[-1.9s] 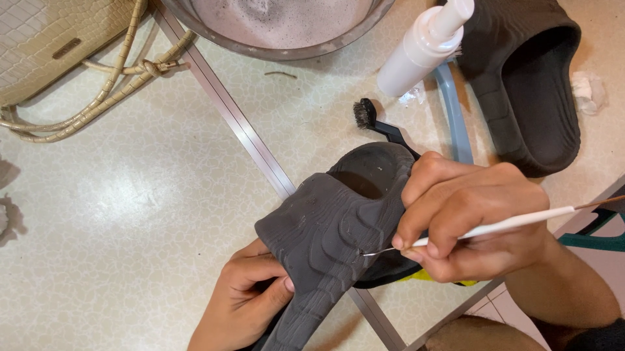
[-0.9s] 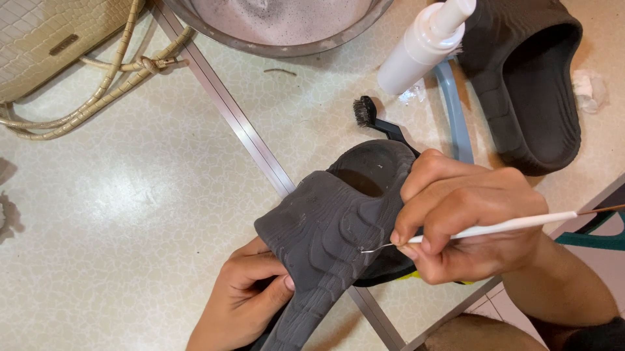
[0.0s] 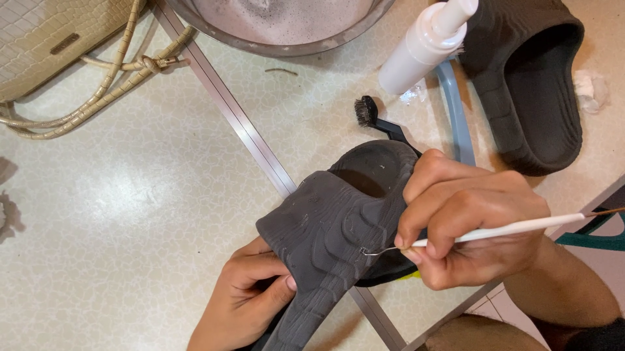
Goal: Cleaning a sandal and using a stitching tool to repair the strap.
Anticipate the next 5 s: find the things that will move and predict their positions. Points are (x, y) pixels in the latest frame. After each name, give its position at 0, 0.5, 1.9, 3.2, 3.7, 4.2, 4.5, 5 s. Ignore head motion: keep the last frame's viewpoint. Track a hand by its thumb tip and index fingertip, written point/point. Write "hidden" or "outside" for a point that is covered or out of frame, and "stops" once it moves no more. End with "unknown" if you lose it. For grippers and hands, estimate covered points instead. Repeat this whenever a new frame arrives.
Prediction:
white-handled hooked stitching tool: (498, 232) (496, 230) (503, 217) (496, 226) (499, 229) (501, 224) (497, 225) (503, 268)
left hand: (299, 272)/(293, 300) (300, 271)/(293, 301) (294, 272)/(302, 289) (296, 272)/(297, 294) (297, 273)/(303, 293) (296, 272)/(298, 292) (296, 273)/(302, 291) (299, 276)/(306, 292)
right hand: (403, 249)/(434, 251) (399, 250)/(434, 250) (416, 262)/(446, 251) (404, 258)/(428, 250) (413, 271)/(432, 259) (408, 259)/(426, 253) (408, 260)/(418, 250) (412, 279)/(428, 277)

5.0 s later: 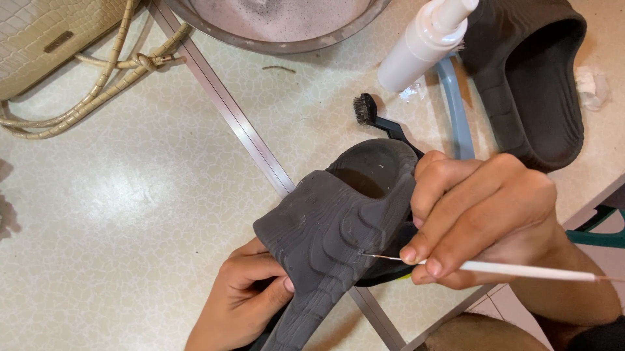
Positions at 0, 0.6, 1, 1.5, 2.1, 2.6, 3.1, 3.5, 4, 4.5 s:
dark gray slide sandal: (330, 236) (325, 234) (325, 236) (356, 251) (352, 254) (354, 254) (350, 251) (342, 247) stops
white-handled hooked stitching tool: (503, 269) (497, 276) (498, 243) (501, 333) (562, 288) (399, 346) (466, 343) (367, 303) (371, 301) (372, 303)
left hand: (297, 276)/(304, 292) (293, 272)/(297, 292) (293, 273)/(295, 295) (326, 299)/(329, 314) (322, 313)/(334, 305) (325, 316)/(338, 303) (314, 296)/(322, 298) (312, 302)/(331, 290) stops
right hand: (410, 280)/(426, 278) (427, 297)/(435, 295) (408, 275)/(433, 273) (391, 344)/(415, 332) outside/(517, 262) outside/(406, 350) (373, 320)/(396, 335) (380, 321)/(387, 316) (376, 313)/(391, 316) (379, 321)/(392, 319)

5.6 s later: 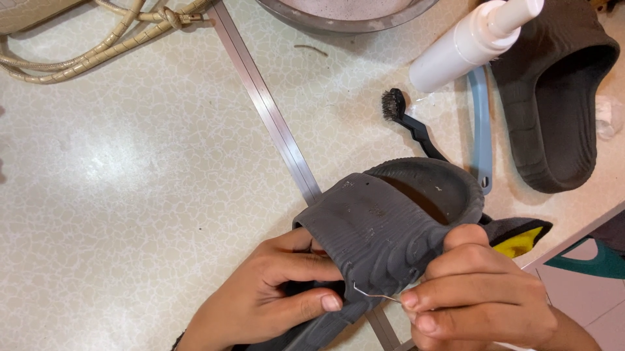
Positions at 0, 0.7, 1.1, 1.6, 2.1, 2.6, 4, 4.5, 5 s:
white-handled hooked stitching tool: (395, 299) (507, 345) (484, 342) (410, 308) (410, 306) (419, 311) (480, 327) stops
left hand: (341, 298)/(359, 284) (347, 324)/(361, 285) (349, 309)/(358, 276) (348, 307)/(365, 276) (350, 309)/(366, 275) (352, 313)/(366, 276) (353, 328)/(368, 278) (352, 320)/(368, 280) (353, 320)/(368, 279)
right hand: (408, 310)/(419, 320) (415, 333)/(431, 331) (399, 320)/(419, 326) (397, 310)/(414, 322) (403, 298)/(417, 319) (398, 326)/(425, 325) (411, 292)/(433, 304) (409, 289)/(423, 294) (406, 292)/(425, 295)

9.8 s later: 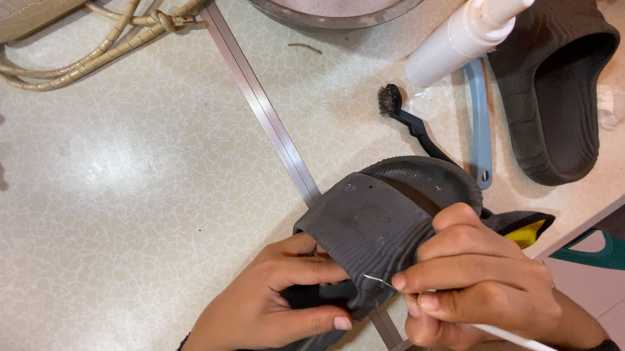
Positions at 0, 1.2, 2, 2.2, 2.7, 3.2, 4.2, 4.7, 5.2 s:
white-handled hooked stitching tool: (482, 327) (460, 327) (475, 322) stops
right hand: (406, 294)/(424, 303) (392, 295)/(395, 280) (393, 289)/(396, 286) (395, 287)/(393, 284) stops

